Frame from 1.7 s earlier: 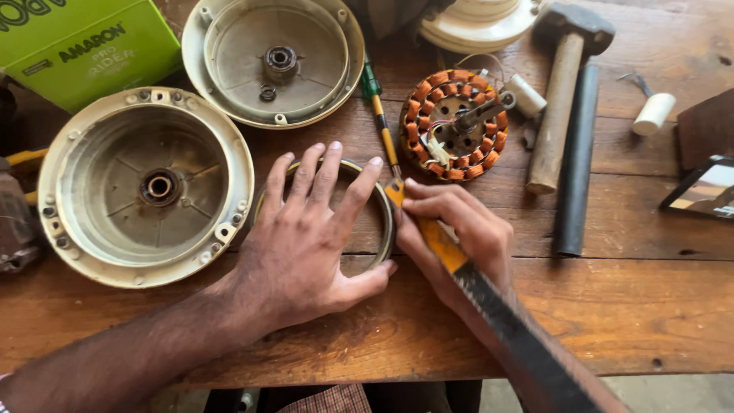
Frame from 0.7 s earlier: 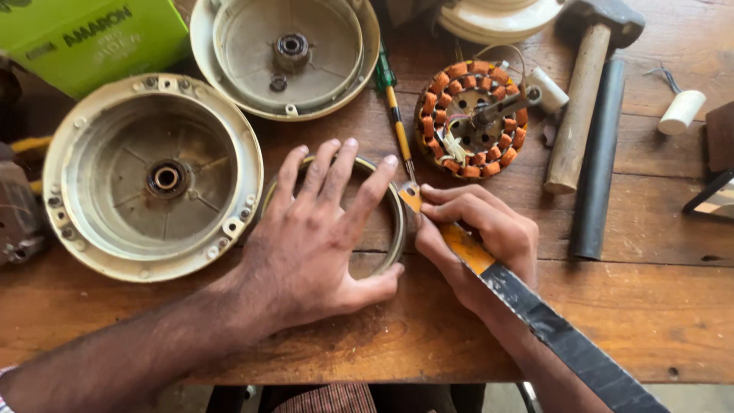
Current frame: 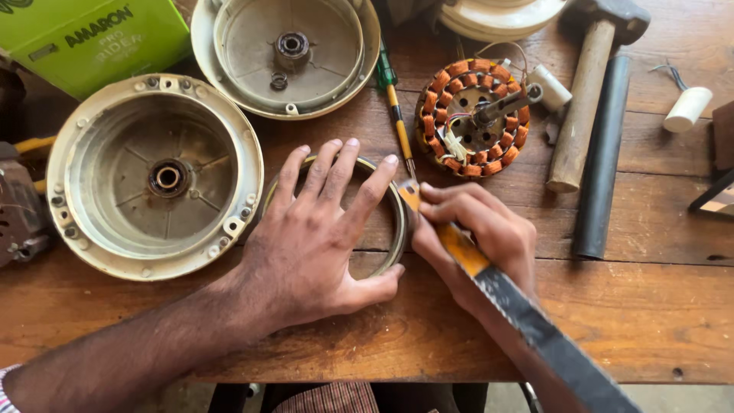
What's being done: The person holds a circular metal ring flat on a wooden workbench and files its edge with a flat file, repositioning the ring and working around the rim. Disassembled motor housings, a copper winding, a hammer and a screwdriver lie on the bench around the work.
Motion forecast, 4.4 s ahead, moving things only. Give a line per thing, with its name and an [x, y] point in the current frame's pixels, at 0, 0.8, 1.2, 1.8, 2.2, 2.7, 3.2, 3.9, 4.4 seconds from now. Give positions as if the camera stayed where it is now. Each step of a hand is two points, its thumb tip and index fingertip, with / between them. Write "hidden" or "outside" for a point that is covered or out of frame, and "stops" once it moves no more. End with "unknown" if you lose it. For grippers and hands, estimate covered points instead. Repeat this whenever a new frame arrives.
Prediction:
orange and black flat file blade: [510, 301] [505, 304] [503, 291] [513, 309] [507, 294] [523, 296] [538, 290] [529, 298] [500, 256]
left hand: [396, 274]/[387, 157] [397, 276]/[387, 156] [395, 282]/[387, 163] [395, 281]/[394, 162] [393, 280]/[389, 162] [395, 282]/[393, 165] [396, 281]/[394, 165] [385, 290]/[390, 167] [386, 289]/[390, 167]
right hand: [415, 212]/[427, 202] [414, 214]/[427, 203] [413, 216]/[424, 201] [415, 218]/[427, 207] [415, 215]/[428, 205] [417, 218]/[431, 208] [425, 213]/[435, 205] [463, 207]/[479, 198] [462, 217]/[480, 208]

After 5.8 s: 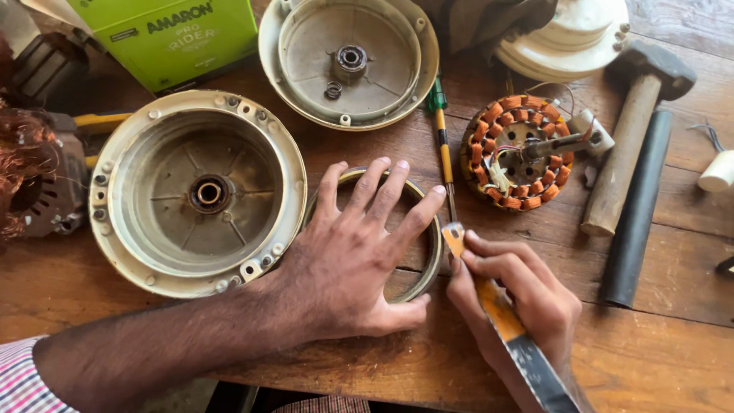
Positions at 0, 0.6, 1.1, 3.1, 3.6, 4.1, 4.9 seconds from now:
orange and black flat file blade: [530, 361] [528, 375] [529, 372] [603, 355] [578, 360] [493, 234] [547, 385]
right hand: [459, 263]/[470, 253] [456, 263]/[470, 258] [457, 267]/[471, 260] [556, 239]/[561, 236] [541, 239]/[556, 229] [495, 249]/[518, 237] [471, 279]/[480, 256]

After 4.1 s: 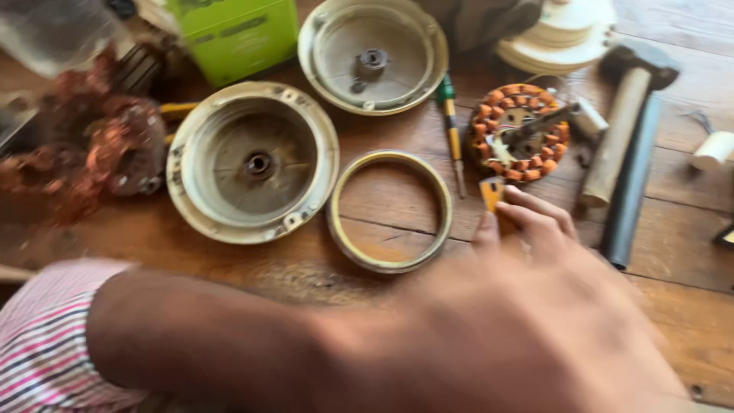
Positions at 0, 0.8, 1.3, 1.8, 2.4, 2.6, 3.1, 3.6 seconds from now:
orange and black flat file blade: [495, 201] [547, 332] [522, 336] [534, 330] [526, 330] [524, 331] [515, 329] [516, 328]
left hand: [572, 348]/[651, 312] [435, 271]/[447, 171] [432, 272]/[445, 173] [438, 270]/[445, 161] [438, 267]/[445, 164] [439, 270]/[447, 165] [442, 274]/[447, 164] [443, 275]/[447, 168]
right hand: [498, 214]/[517, 201] [478, 244]/[486, 225] [466, 251]/[478, 228] [465, 253]/[476, 229] [469, 246]/[474, 226] stops

